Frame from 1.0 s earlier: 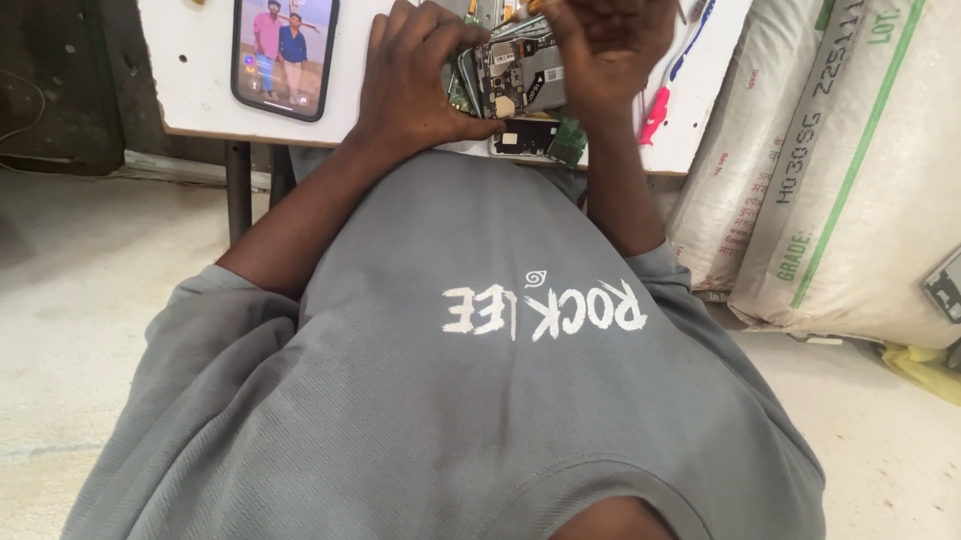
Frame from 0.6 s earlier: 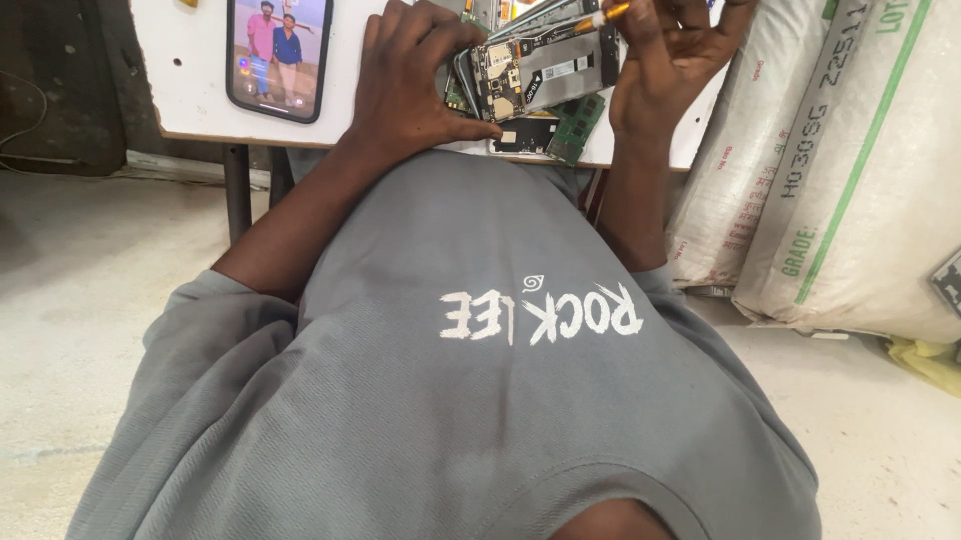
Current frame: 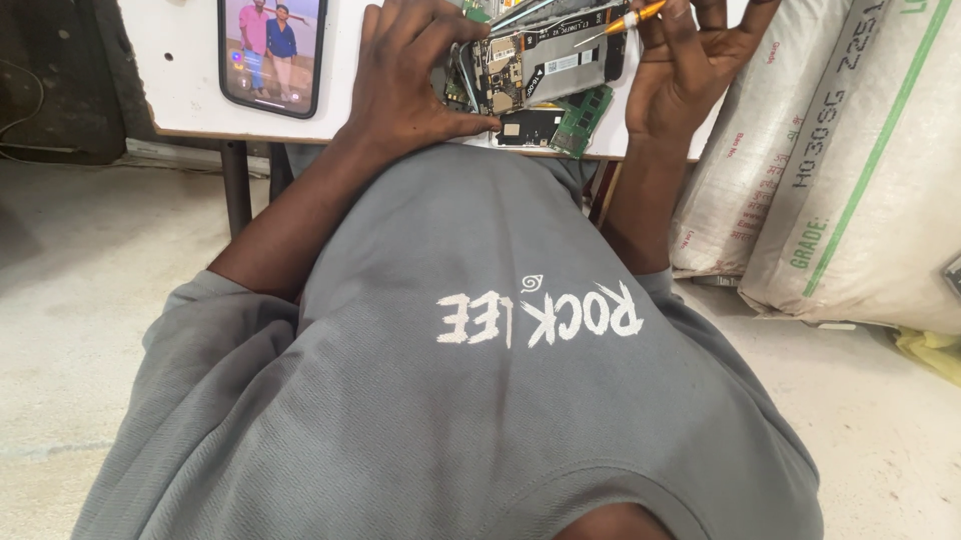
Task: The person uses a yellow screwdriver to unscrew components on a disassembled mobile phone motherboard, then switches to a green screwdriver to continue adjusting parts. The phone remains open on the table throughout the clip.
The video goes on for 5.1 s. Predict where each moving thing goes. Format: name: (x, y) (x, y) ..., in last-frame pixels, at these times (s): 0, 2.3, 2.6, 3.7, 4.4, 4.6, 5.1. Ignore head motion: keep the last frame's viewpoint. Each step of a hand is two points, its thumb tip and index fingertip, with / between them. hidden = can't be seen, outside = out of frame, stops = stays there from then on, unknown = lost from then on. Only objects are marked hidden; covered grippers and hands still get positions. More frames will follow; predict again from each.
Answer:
thin orange-yellow precision screwdriver: (631, 19) hidden hidden hidden (674, 32) stops
opened phone chassis with motherboard: (547, 60) (540, 63) (544, 61) (535, 67) (510, 64) stops

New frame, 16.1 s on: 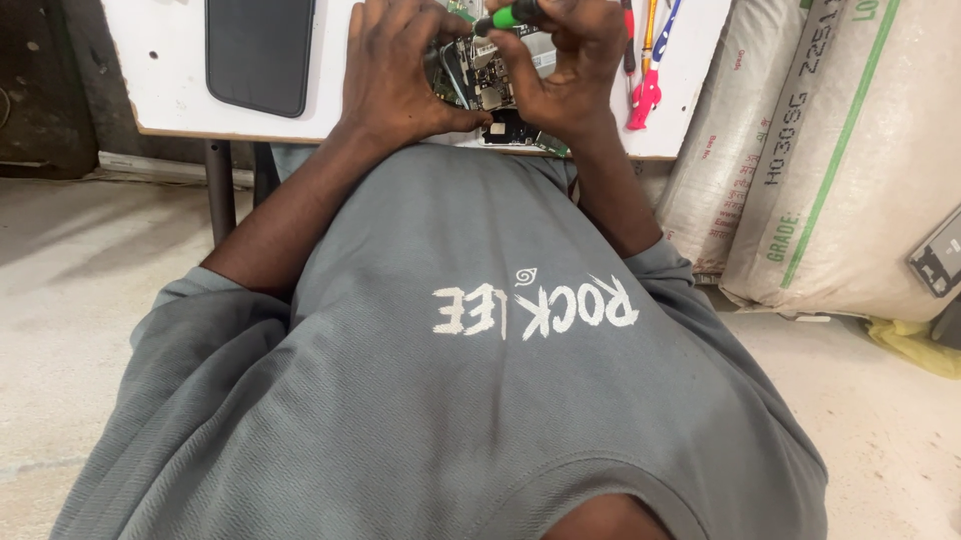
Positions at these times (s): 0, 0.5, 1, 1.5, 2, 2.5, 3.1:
green and black screwdriver: (509, 17) (507, 19) (508, 21) (526, 8) (541, 5) (565, 15) (568, 21)
left hand: (481, 118)/(463, 32) (481, 114)/(463, 26) (485, 116)/(463, 30) (485, 123)/(465, 30) (499, 118)/(463, 28) (472, 35)/(455, 40) (469, 39)/(450, 36)
right hand: (479, 28)/outside (472, 38)/outside (472, 38)/outside (490, 13)/outside (502, 1)/outside (524, 13)/outside (523, 19)/outside

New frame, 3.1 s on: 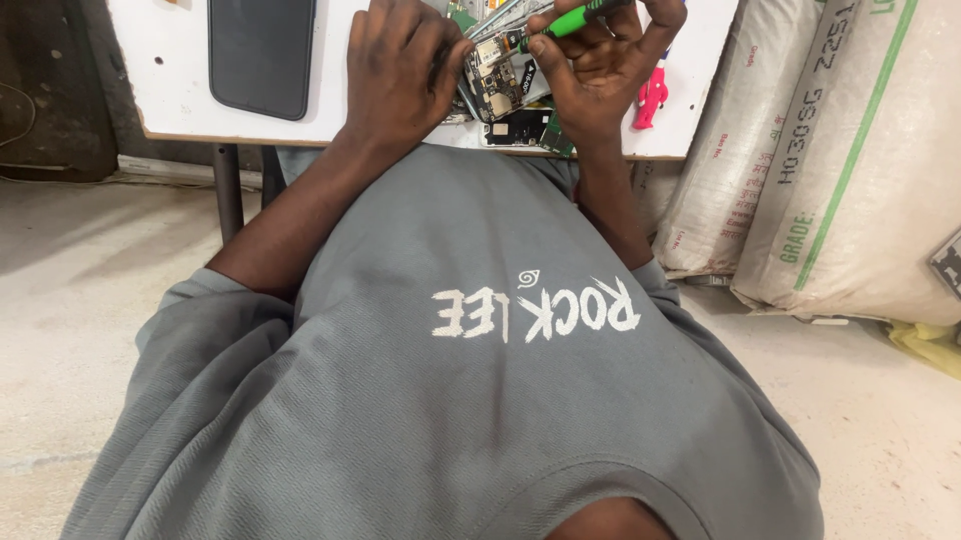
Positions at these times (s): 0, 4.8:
right hand: (526, 20)/outside (596, 12)/outside

